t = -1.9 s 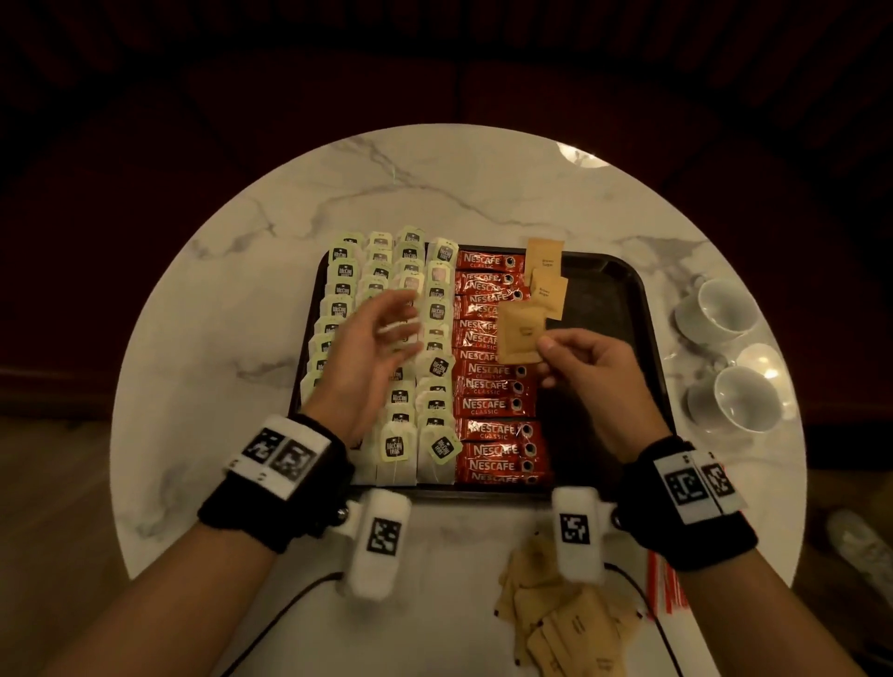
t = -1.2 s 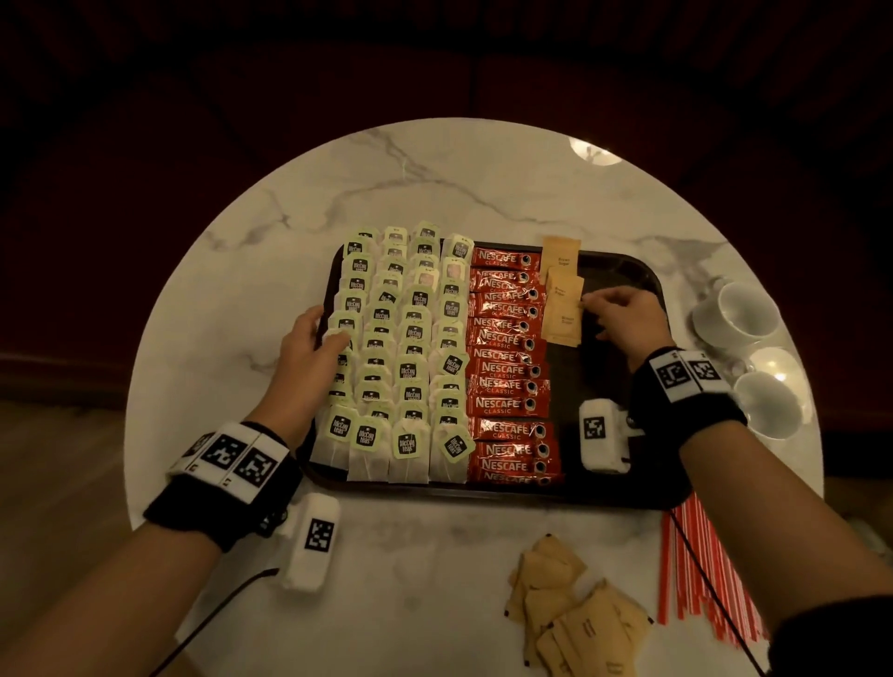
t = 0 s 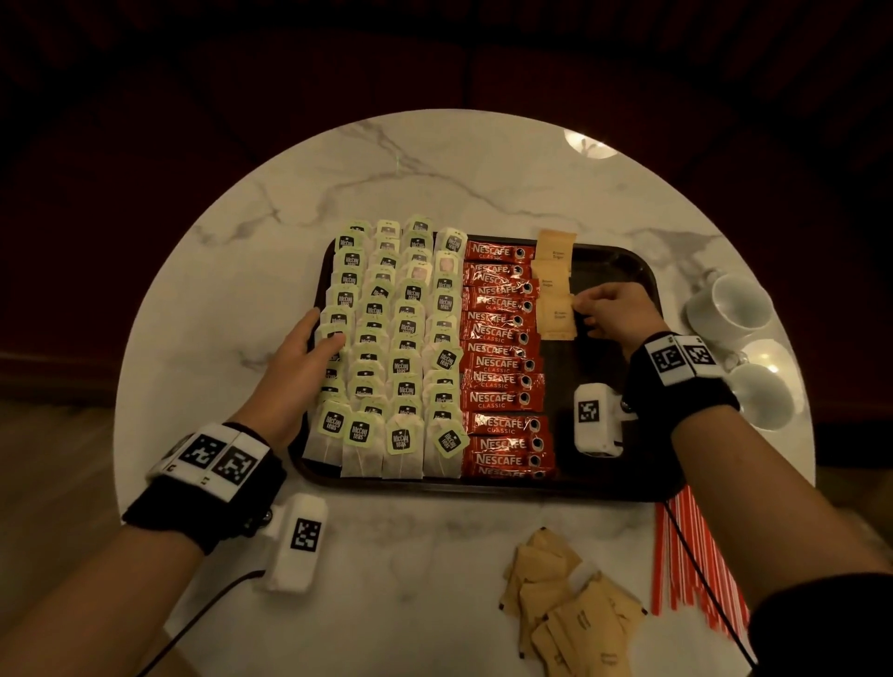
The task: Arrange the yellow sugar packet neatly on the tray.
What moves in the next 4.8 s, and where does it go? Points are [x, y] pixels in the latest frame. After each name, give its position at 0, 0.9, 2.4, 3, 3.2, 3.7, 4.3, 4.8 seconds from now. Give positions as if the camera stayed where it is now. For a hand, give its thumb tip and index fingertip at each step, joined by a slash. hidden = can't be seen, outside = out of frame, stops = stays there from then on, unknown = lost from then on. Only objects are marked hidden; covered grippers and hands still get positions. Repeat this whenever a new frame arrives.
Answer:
yellow sugar packet: hidden hidden hidden [565, 450] [564, 472] [571, 452] [555, 468] [558, 467]
small stack of yellow sugar packets: [543, 572] [543, 572] [528, 502] [500, 478] [521, 498] [517, 488] [498, 482] [501, 483]
left hand: [343, 333]/[348, 306] [519, 528]/[522, 497] [538, 513]/[535, 471] [502, 442]/[536, 467] [556, 454]/[569, 472] [554, 481]/[555, 458] [534, 459]/[536, 461] [541, 467]/[541, 474]
right hand: [574, 300]/[574, 301] [574, 536]/[561, 521] [538, 534]/[539, 508] [591, 486]/[586, 463] [585, 498]/[578, 484] [605, 465]/[598, 425] [555, 510]/[560, 474] [591, 467]/[578, 450]

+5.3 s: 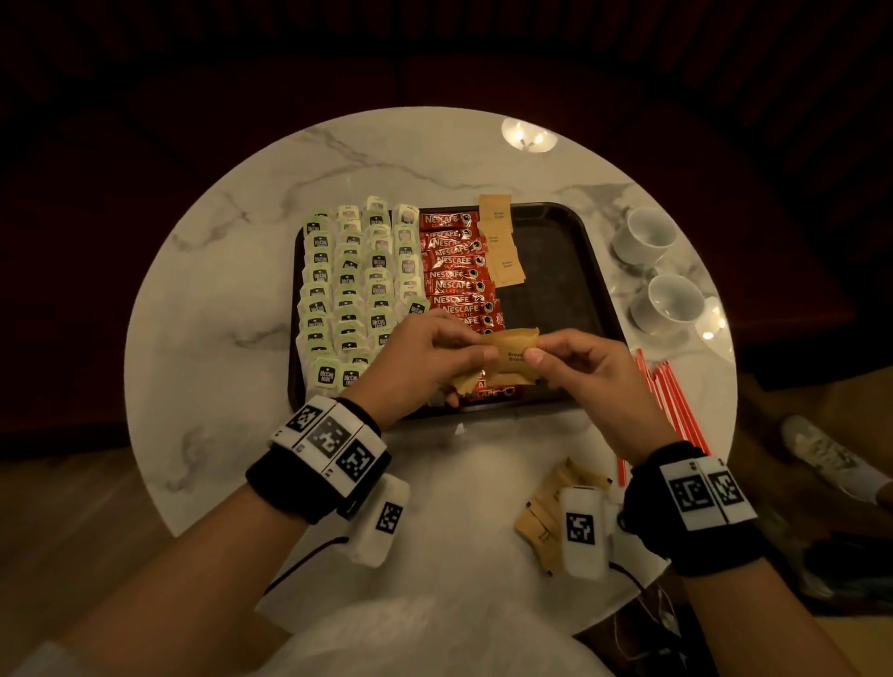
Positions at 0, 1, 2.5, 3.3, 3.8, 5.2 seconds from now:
yellow sugar packet: [511, 356] [512, 293] [509, 284] stops
small stack of yellow sugar packets: [469, 377] [419, 364] [437, 359] [438, 368] [443, 347] [526, 341]
left hand: [494, 350]/[496, 349] [424, 331]/[432, 330] [436, 333]/[446, 322] [438, 341]/[449, 332] [442, 344]/[436, 313] [350, 345]/[339, 311]
right hand: [534, 353]/[522, 349] [521, 281]/[526, 286] [542, 308]/[538, 304] [528, 314]/[537, 322] [481, 299]/[472, 308] [563, 331]/[564, 339]

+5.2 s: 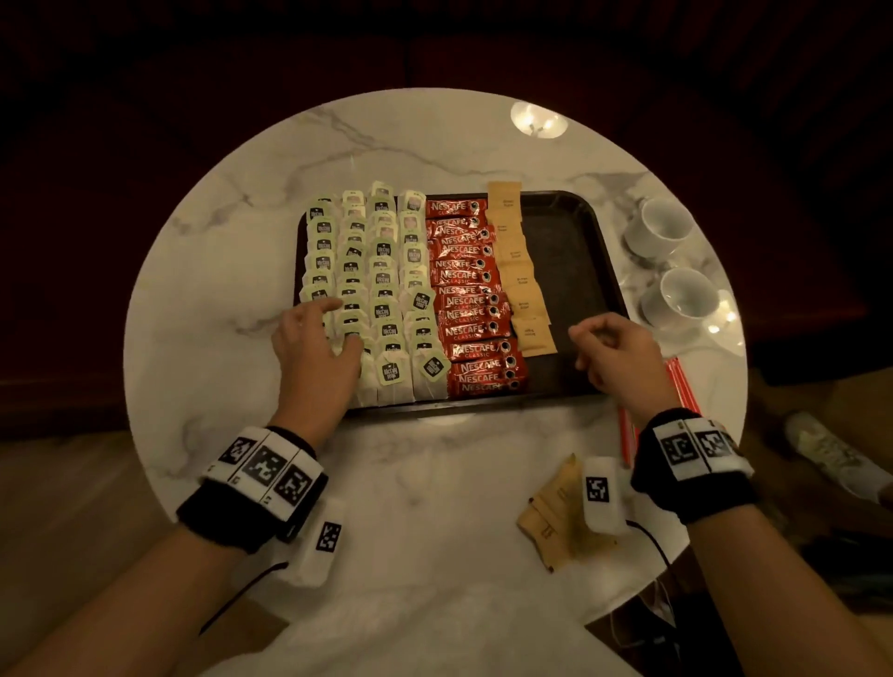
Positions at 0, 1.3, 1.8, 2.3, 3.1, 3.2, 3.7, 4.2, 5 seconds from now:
yellow sugar packet: hidden hidden hidden [526, 352] [519, 352] [516, 343] [512, 323] [566, 359] hidden
stack of yellow sugar packets: [561, 514] [536, 519] [556, 433] [503, 392] [490, 371] [487, 367] [486, 359] [447, 355] [465, 347]
left hand: [353, 337]/[342, 300] [509, 517]/[505, 476] [509, 422]/[513, 407] [511, 399]/[519, 360] [513, 367]/[505, 335] [511, 364]/[504, 331] [513, 353]/[502, 319] [468, 347]/[456, 324] [469, 343]/[485, 320]
right hand: [572, 326]/[573, 334] [536, 514]/[555, 482] [555, 402]/[546, 372] [552, 347]/[515, 328] [535, 337]/[515, 345] [538, 330]/[516, 340] [532, 330]/[523, 331] [576, 342]/[569, 341] [502, 351]/[497, 347]

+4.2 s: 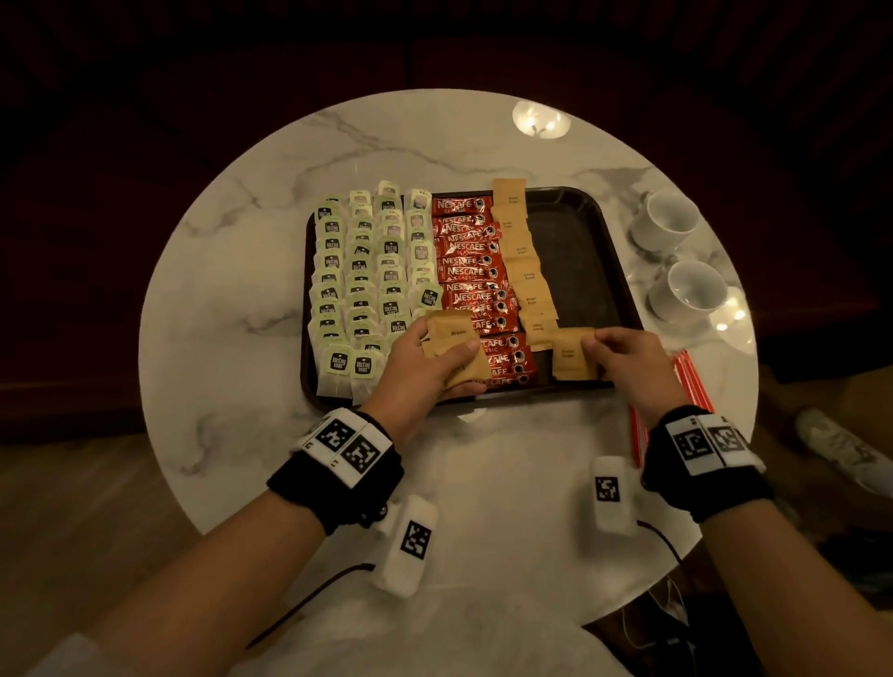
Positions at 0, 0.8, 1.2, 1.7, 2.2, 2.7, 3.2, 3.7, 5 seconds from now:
yellow sugar packet: [573, 353] hidden hidden hidden [541, 343] [541, 343] hidden hidden hidden
yellow sugar packet: hidden [486, 359] [503, 349] [528, 344] [568, 341] [552, 359] [553, 364] stops
yellow sugar packet: hidden hidden hidden hidden hidden hidden [513, 347] [532, 331] [546, 339]
stack of yellow sugar packets: [456, 346] [474, 338] [473, 342] [500, 375] [471, 371] [474, 370] [473, 356] stops
left hand: [476, 340]/[464, 319] [477, 337]/[492, 314] [478, 324]/[494, 310] [516, 356]/[515, 338] [479, 355]/[481, 338] [471, 350]/[481, 334] [495, 345]/[494, 328] [498, 342]/[494, 331] [473, 354]/[456, 331]
right hand: [583, 336]/[576, 335] [510, 343]/[504, 340] [523, 343]/[514, 338] [535, 339]/[527, 320] [572, 341]/[569, 334] [555, 369]/[565, 343] [511, 352]/[505, 330] [535, 330]/[524, 310] [543, 328]/[557, 313]

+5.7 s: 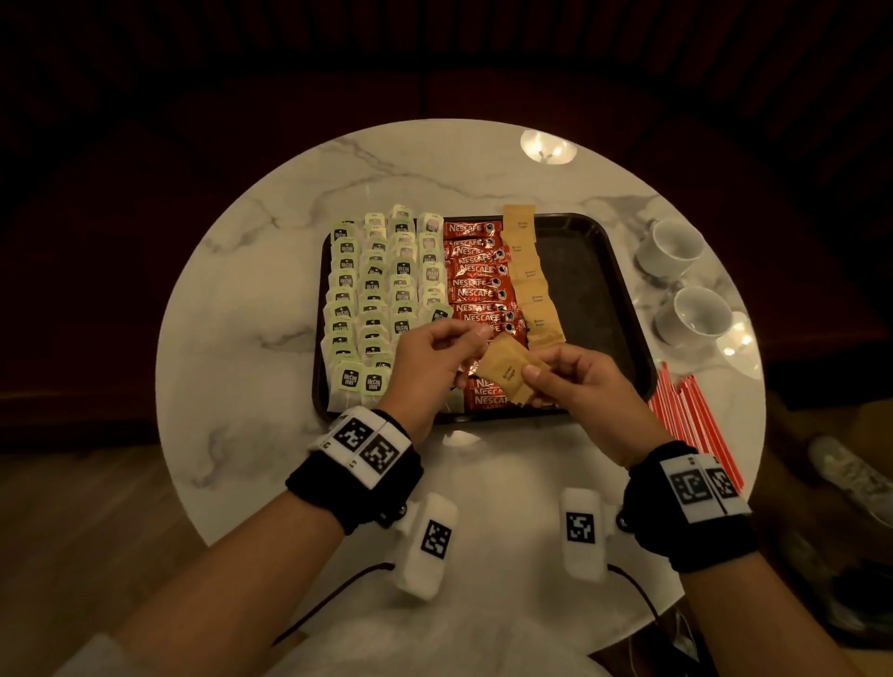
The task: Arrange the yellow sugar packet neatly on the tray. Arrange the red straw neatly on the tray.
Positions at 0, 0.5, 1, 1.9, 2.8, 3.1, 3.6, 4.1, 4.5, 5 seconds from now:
stack of yellow sugar packets: [509, 367] [563, 335] [545, 337] stops
bunch of red straws: hidden hidden hidden [697, 413] [706, 417] [722, 414] [658, 375] [644, 367] [601, 402] [632, 344]
left hand: [483, 329]/[486, 329] [363, 326]/[357, 312] [353, 357]/[345, 348] [516, 403]/[525, 388] [532, 492]/[540, 415] [535, 492]/[543, 414] [629, 441]/[620, 415] [606, 437]/[612, 429] [601, 407]/[602, 340] [482, 435]/[494, 438]
right hand: [528, 371]/[517, 365] [573, 345]/[580, 337] [554, 342]/[568, 336] [685, 420]/[707, 413] [708, 420]/[710, 415] [720, 414]/[712, 414] [647, 371]/[631, 359] [629, 359]/[602, 375] [586, 408]/[561, 409] [637, 329]/[607, 357]

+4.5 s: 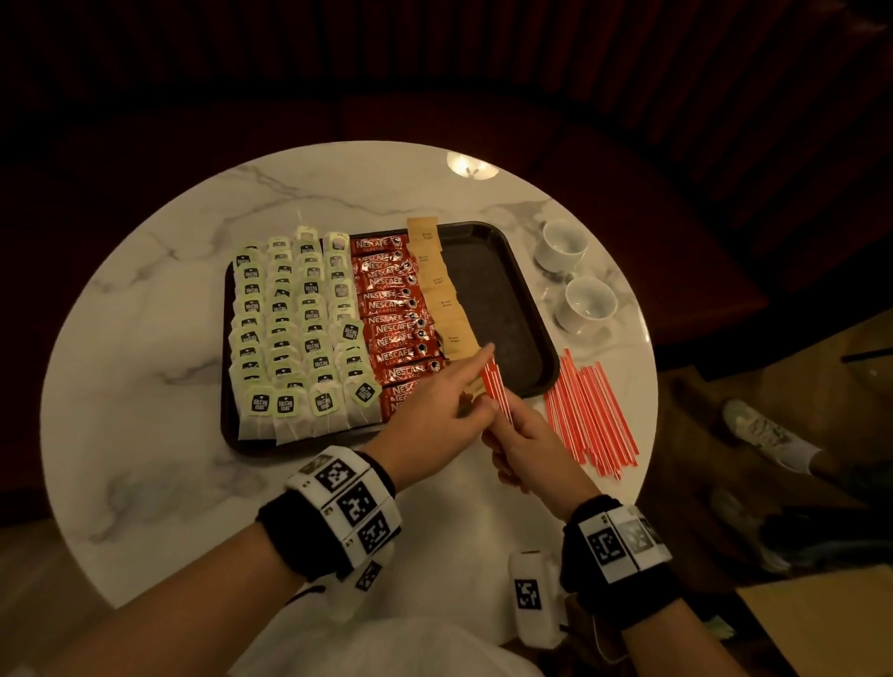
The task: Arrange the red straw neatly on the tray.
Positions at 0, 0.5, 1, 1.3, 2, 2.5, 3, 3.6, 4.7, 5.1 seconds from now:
bunch of red straws: [497, 391] [526, 335] [520, 335] [517, 335] [506, 335] stops
left hand: [496, 395]/[492, 334] [392, 439]/[404, 440] unknown
right hand: [485, 399]/[463, 404] [528, 320]/[507, 350] unknown

